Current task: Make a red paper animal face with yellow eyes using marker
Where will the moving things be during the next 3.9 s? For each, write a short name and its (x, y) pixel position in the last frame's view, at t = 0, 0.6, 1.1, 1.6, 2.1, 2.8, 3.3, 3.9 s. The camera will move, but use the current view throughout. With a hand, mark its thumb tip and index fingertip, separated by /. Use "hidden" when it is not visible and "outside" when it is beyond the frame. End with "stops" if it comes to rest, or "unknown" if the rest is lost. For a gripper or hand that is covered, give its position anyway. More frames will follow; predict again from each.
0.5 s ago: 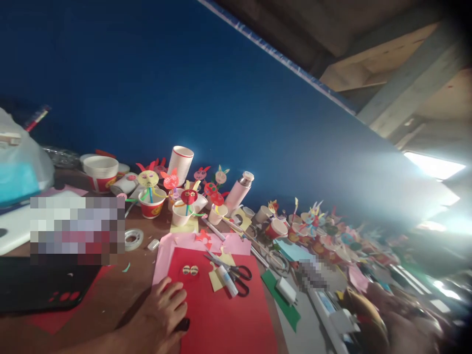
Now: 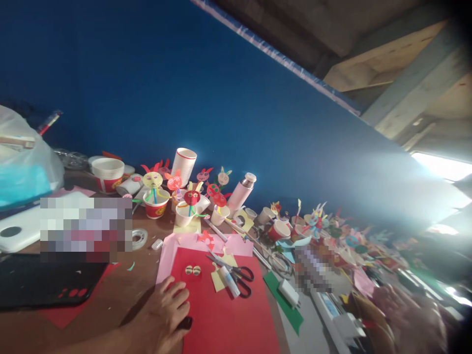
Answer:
left hand: (186, 326)/(190, 313) (182, 318)/(188, 314) (183, 320)/(188, 316) (185, 321)/(188, 317) (183, 320)/(187, 318) (180, 318)/(186, 318) (183, 318)/(187, 318) (185, 320)/(186, 320)

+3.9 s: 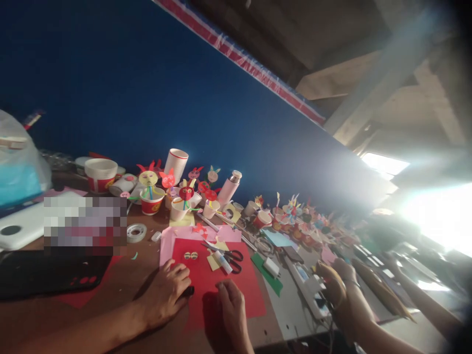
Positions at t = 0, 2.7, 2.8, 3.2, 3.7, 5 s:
black and silver marker pen: hidden (331, 242) (328, 240) (242, 232) (214, 265) (217, 265)
black marker cap: (189, 291) (186, 294) (186, 294) (188, 296) (189, 300) (190, 301)
left hand: (188, 293)/(189, 294) (188, 297)/(188, 293) (189, 297)/(188, 293) (191, 300)/(188, 290) (192, 303)/(190, 291) (196, 292)/(189, 291)
right hand: (233, 278)/(234, 269) (336, 241)/(331, 233) (329, 238)/(326, 233) (243, 228)/(242, 231) (202, 262)/(203, 257) (204, 261)/(206, 270)

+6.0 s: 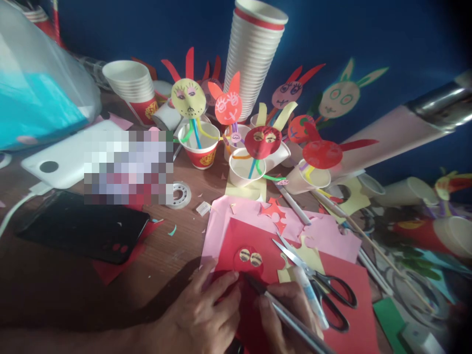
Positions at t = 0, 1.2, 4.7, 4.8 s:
black and silver marker pen: (289, 319) (298, 322) hidden (299, 315)
black marker cap: (235, 347) (234, 348) (229, 334) (227, 320)
left hand: (240, 335)/(237, 317) (246, 350)/(238, 311) (245, 348)/(242, 322) (237, 321)/(239, 311)
right hand: (263, 293)/(265, 306) (273, 295)/(276, 307) unknown

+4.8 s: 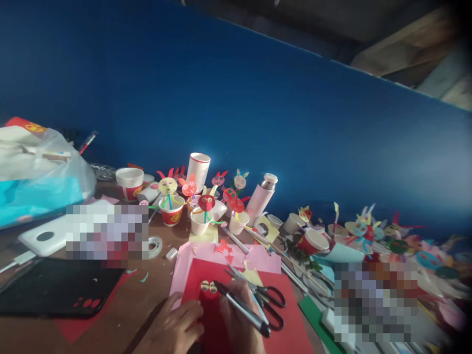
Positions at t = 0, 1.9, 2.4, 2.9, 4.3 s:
left hand: (203, 345)/(203, 333) (205, 329)/(199, 329) (206, 335)/(201, 330) (204, 338)/(202, 330) (203, 333)/(194, 336)

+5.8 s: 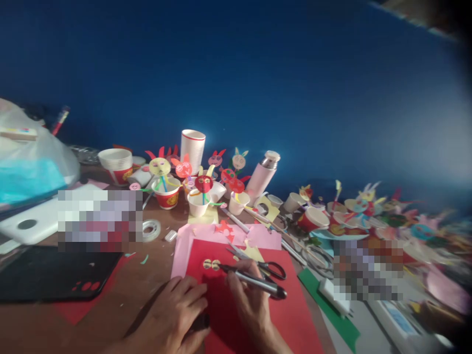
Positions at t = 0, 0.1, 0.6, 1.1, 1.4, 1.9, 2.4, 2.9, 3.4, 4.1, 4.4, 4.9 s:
black and silver marker pen: hidden (258, 282) (255, 287) (254, 289) (252, 286) (246, 280) (243, 281) (249, 278) (246, 281) stops
left hand: (204, 320)/(209, 311) (207, 326)/(210, 314) (209, 332)/(209, 315) (207, 330)/(208, 316) (209, 332)/(210, 315) (198, 316)/(211, 306) (198, 316)/(212, 302) (209, 326)/(211, 312) (212, 332)/(211, 313) stops

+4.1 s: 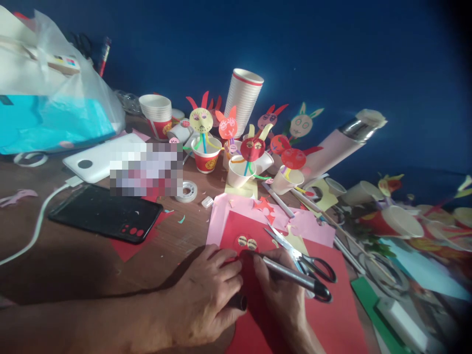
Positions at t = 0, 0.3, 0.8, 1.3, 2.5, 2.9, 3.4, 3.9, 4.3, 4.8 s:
black and silver marker pen: (291, 275) (290, 275) (289, 276) (301, 276) (293, 275) (313, 289) (324, 310) (358, 323) (363, 341) (353, 349)
right hand: (256, 256)/(259, 264) (253, 258)/(257, 264) (253, 259)/(258, 267) (265, 256)/(267, 263) (259, 257)/(264, 267) (274, 262)/(277, 261) (288, 269)/(303, 265) (318, 272)/(336, 273) (318, 281)/(323, 288) (312, 292)/(318, 287)

